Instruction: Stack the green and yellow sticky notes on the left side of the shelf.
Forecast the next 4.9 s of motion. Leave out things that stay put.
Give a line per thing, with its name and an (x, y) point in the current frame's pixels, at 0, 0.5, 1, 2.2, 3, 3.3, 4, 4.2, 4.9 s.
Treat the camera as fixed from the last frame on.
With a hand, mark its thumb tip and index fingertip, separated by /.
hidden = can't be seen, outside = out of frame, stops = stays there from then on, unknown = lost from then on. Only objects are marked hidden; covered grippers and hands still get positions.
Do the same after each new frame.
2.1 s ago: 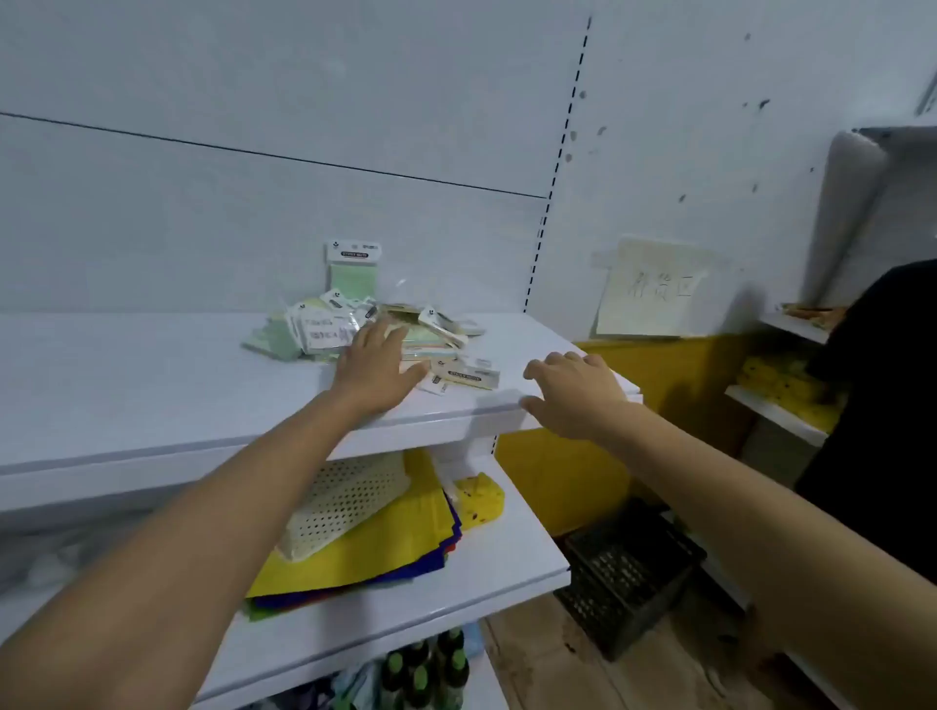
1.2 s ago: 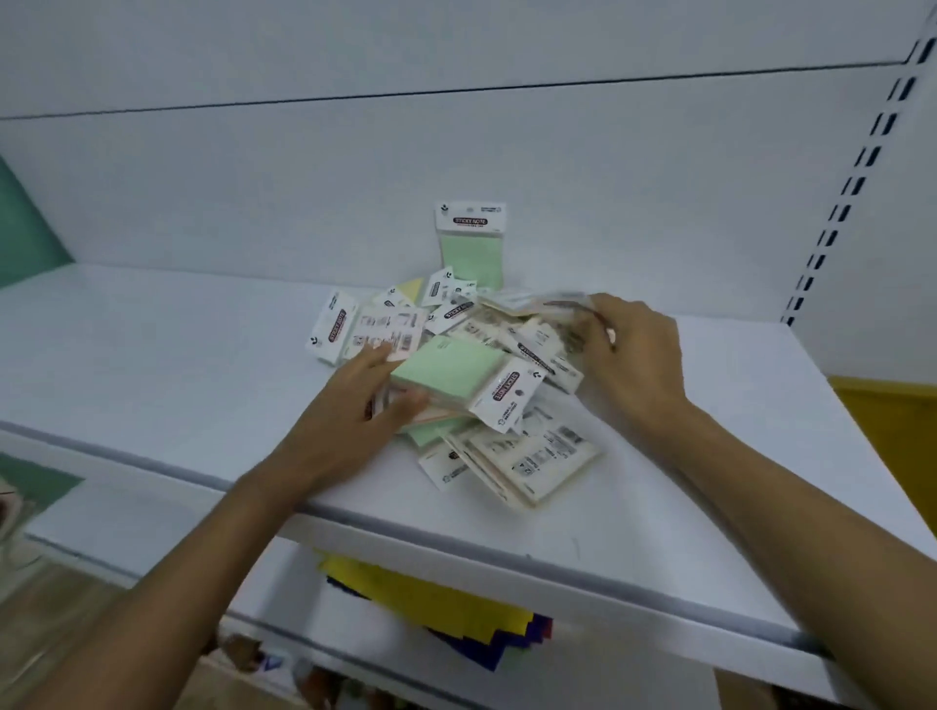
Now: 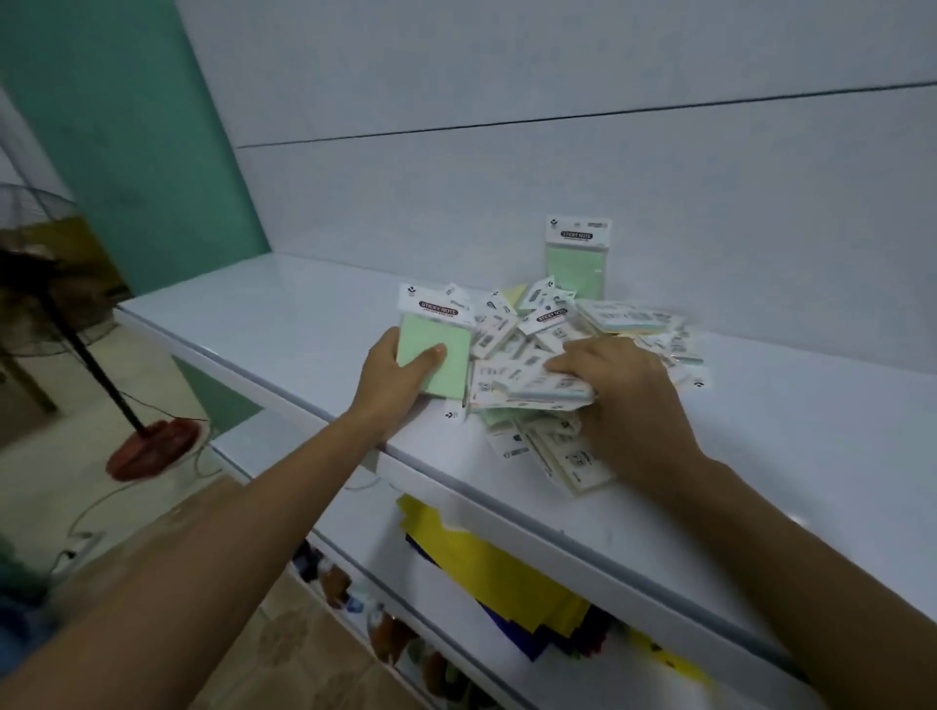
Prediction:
green sticky note pack: (435, 345) (424, 337) (260, 318) (52, 249) (305, 240) stops
yellow sticky note pack: (527, 384) (525, 371) (368, 285) (130, 254) (349, 246) (357, 244) (359, 244) (348, 243) (348, 244)
left hand: (441, 346)/(433, 341) (429, 340)/(426, 329) (267, 319)/(265, 310) (59, 259)/(74, 260) (298, 245)/(305, 241) (308, 246)/(303, 250) (311, 246)/(306, 253) (308, 245)/(301, 254) (230, 287)/(246, 263)
right hand: (578, 390)/(552, 372) (558, 381)/(539, 363) (339, 295)/(340, 288) (111, 254)/(127, 241) (337, 248)/(354, 248) (346, 246)/(359, 249) (345, 236)/(365, 250) (334, 234)/(353, 248) (229, 324)/(258, 319)

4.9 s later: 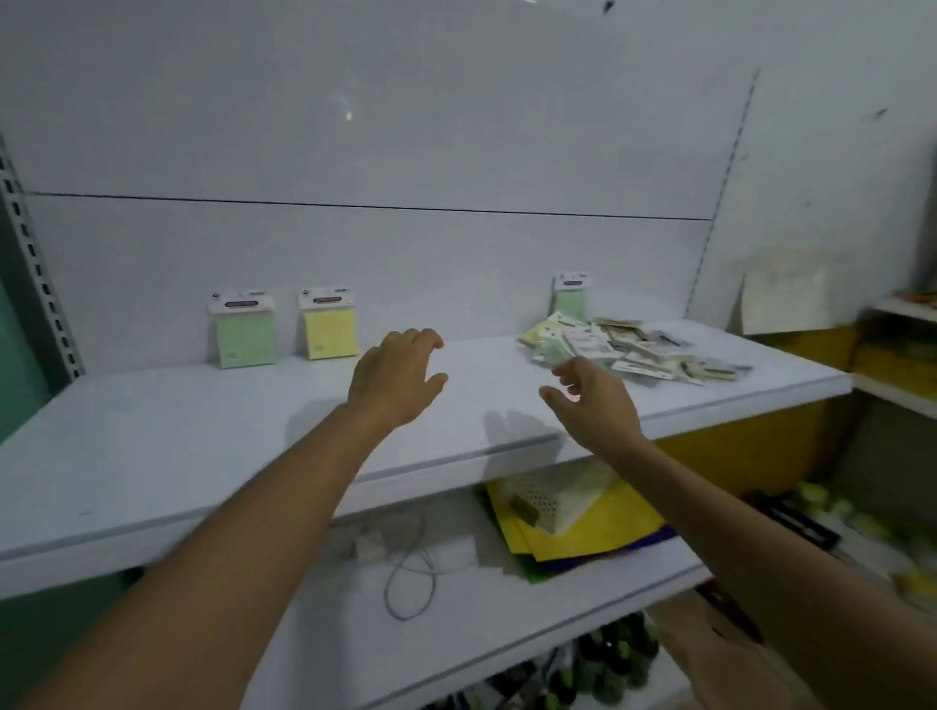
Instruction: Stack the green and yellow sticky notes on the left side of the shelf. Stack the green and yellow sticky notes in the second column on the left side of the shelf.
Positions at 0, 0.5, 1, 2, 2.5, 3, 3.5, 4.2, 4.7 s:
green sticky note pack: hidden hidden hidden (668, 349) (693, 299) (632, 324) (636, 325) (468, 415) (178, 459)
yellow sticky note pack: hidden hidden hidden (666, 355) (711, 343) (701, 336) (703, 324) (521, 460) (310, 442)
left hand: (445, 367)/(437, 338) (660, 454)/(638, 414) (687, 378)/(665, 343) (686, 351)/(655, 343) (693, 321)/(680, 328) (632, 341)/(632, 335) (640, 340)/(640, 319) (484, 445)/(497, 450) (242, 469)/(254, 468)
right hand: (541, 384)/(554, 371) (753, 469)/(754, 436) (737, 377)/(732, 359) (676, 358)/(653, 343) (707, 322)/(696, 324) (702, 339)/(697, 320) (702, 323)/(702, 304) (512, 445)/(496, 420) (355, 468)/(336, 448)

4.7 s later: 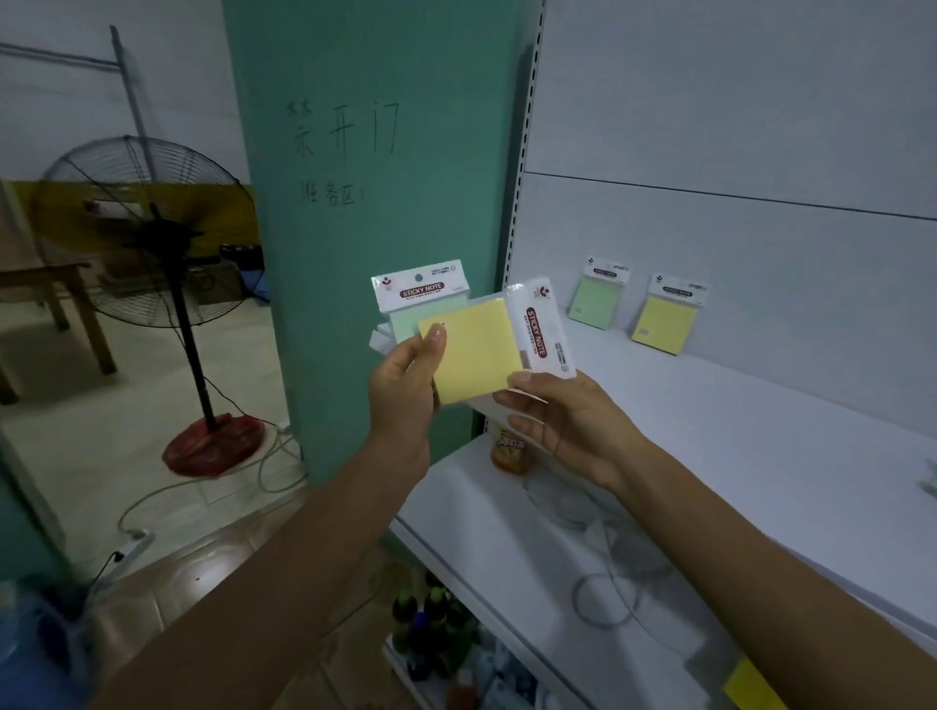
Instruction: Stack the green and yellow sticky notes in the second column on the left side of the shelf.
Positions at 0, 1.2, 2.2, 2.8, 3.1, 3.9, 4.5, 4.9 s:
green sticky note pack: (417, 303) (595, 303) (601, 299) (597, 295) stops
yellow sticky note pack: (490, 344) (673, 333) (672, 321) (689, 323) (695, 326) (695, 325) (685, 321) (684, 321)
left hand: (442, 330)/(452, 336) (584, 314)/(579, 303) (588, 307)/(583, 298) (586, 304)/(578, 291) (588, 300)/(580, 290) (582, 292)/(575, 287) (579, 284)/(572, 281) (556, 272)/(551, 269)
right hand: (509, 382)/(510, 363) (672, 346)/(679, 334) (653, 331)/(693, 325) (669, 334)/(708, 332) (691, 335)/(715, 331) (694, 334)/(718, 331) (684, 335)/(724, 329) (640, 366)/(681, 361)

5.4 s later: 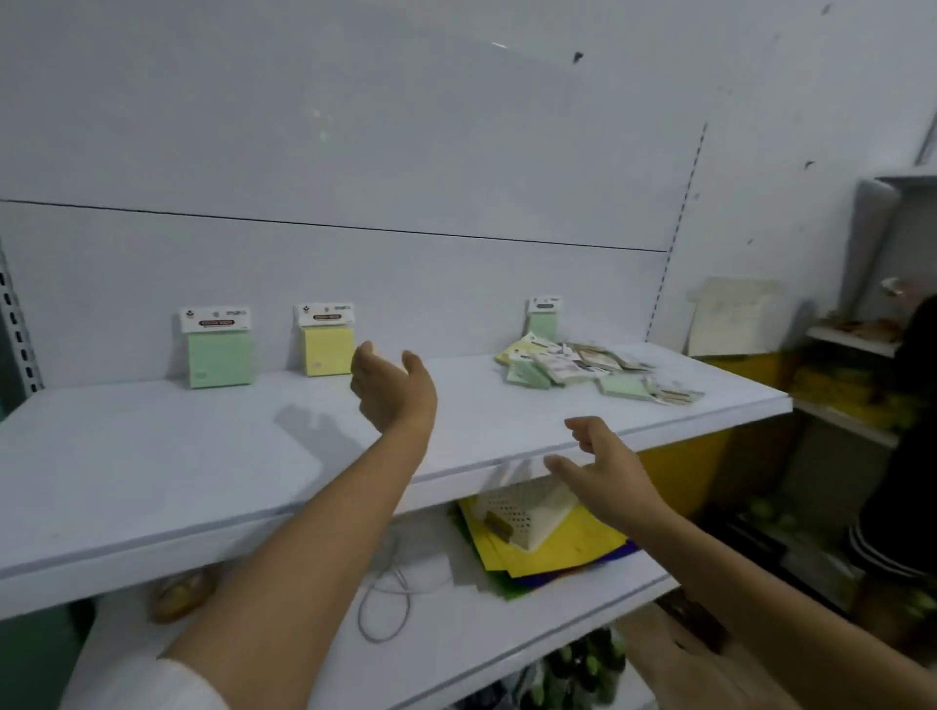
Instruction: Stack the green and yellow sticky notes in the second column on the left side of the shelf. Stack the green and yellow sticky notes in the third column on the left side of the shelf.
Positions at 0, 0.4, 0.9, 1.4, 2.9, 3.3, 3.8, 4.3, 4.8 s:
green sticky note pack: (625, 386) (625, 386) (625, 386) (638, 398) (574, 363) (554, 359) (371, 417) (237, 440) (257, 358)
yellow sticky note pack: (674, 392) (674, 392) (674, 392) (670, 384) (665, 356) (615, 337) (407, 396) (274, 417) (291, 355)
left hand: (401, 352)/(367, 345) (613, 388)/(597, 368) (659, 394)/(635, 375) (645, 386)/(626, 373) (578, 362)/(572, 362) (561, 357)/(552, 351) (367, 417)/(368, 397) (235, 440)/(232, 426) (261, 373)/(257, 360)
right hand: (544, 450)/(565, 416) (688, 458)/(705, 426) (725, 433)/(730, 402) (670, 391)/(663, 375) (672, 357)/(663, 356) (621, 335)/(618, 329) (424, 401)/(413, 372) (285, 427)/(295, 397) (292, 369)/(314, 350)

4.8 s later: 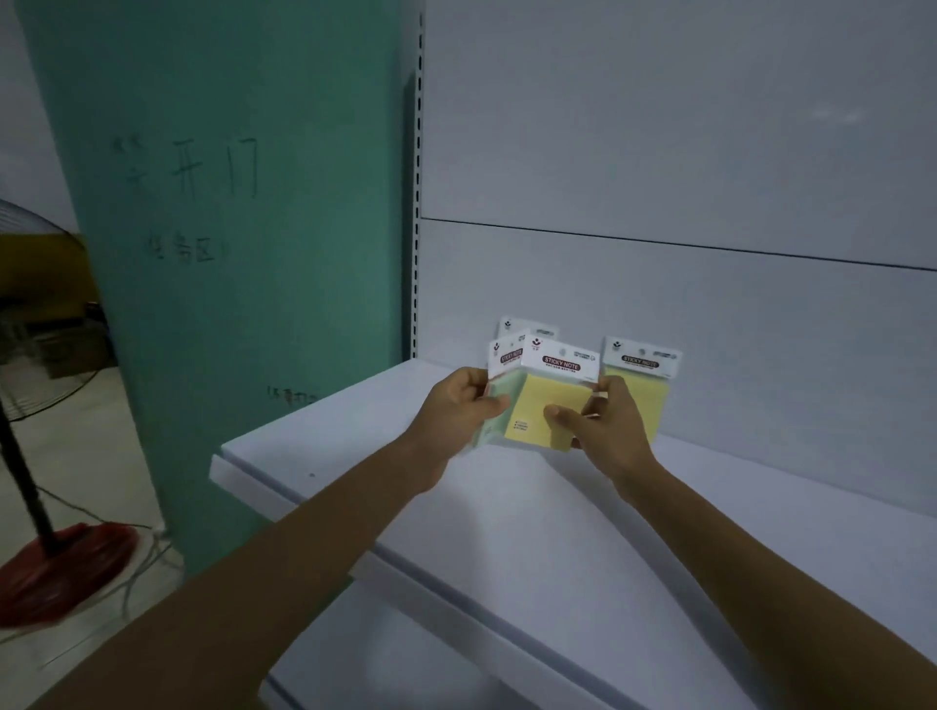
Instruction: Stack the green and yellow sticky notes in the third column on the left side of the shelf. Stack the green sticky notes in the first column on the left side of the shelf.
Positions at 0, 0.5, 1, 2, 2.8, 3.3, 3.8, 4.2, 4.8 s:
green sticky note pack: (501, 388) (526, 380) (517, 365) stops
yellow sticky note pack: (552, 395) (581, 415) (590, 398) (639, 398) (629, 394) stops
left hand: (503, 405)/(503, 389) (511, 400)/(507, 385) (498, 379)/(492, 366) (504, 381)/(501, 367) (503, 381)/(499, 371) (530, 428)/(502, 369) outside outside outside
right hand: (546, 413)/(581, 398) (580, 422)/(599, 415) (587, 402)/(613, 402) (632, 395)/(663, 413) (626, 393)/(662, 409) (655, 539)/(712, 529) outside unknown

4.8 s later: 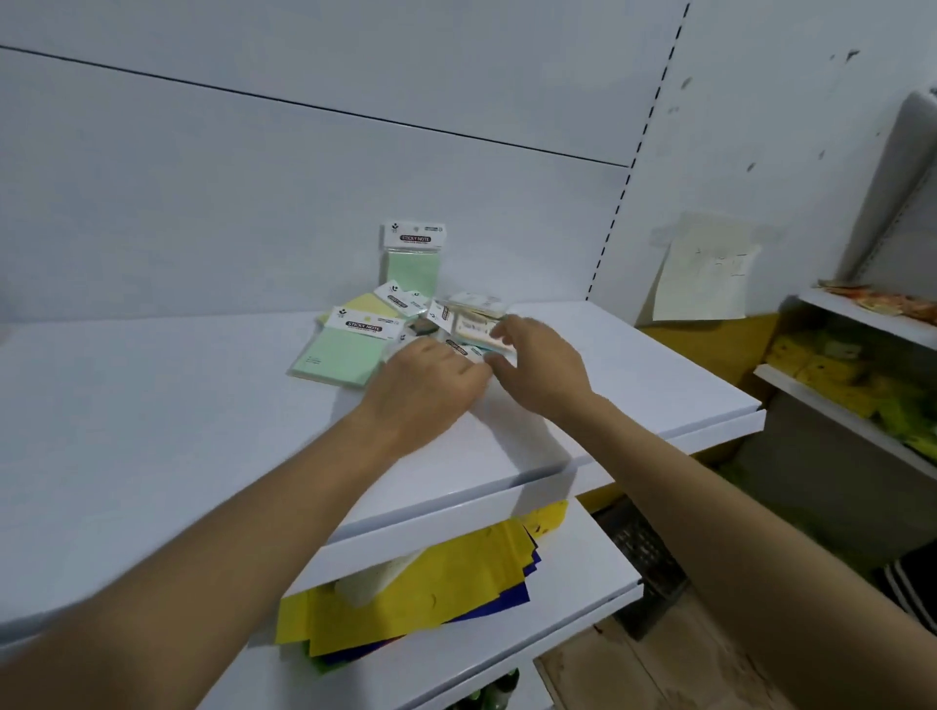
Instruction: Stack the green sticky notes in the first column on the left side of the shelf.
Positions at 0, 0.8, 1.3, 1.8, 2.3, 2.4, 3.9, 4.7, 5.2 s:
green sticky note pack: (417, 340) (471, 356) (392, 345) (313, 359) (327, 346) (309, 331) hidden outside outside
green sticky note pack: (476, 329) (460, 330) (467, 305) (440, 346) (406, 349) (392, 350) outside outside outside
left hand: (465, 380)/(467, 382) (491, 379)/(494, 383) (390, 334)/(356, 327) (326, 361)/(300, 335) (334, 345)/(320, 349) (325, 345)/(306, 349) unknown
right hand: (488, 349)/(495, 331) (461, 346)/(459, 325) (471, 305)/(453, 298) (444, 362)/(431, 338) (424, 375)/(409, 348) (400, 372)/(390, 350) outside outside outside

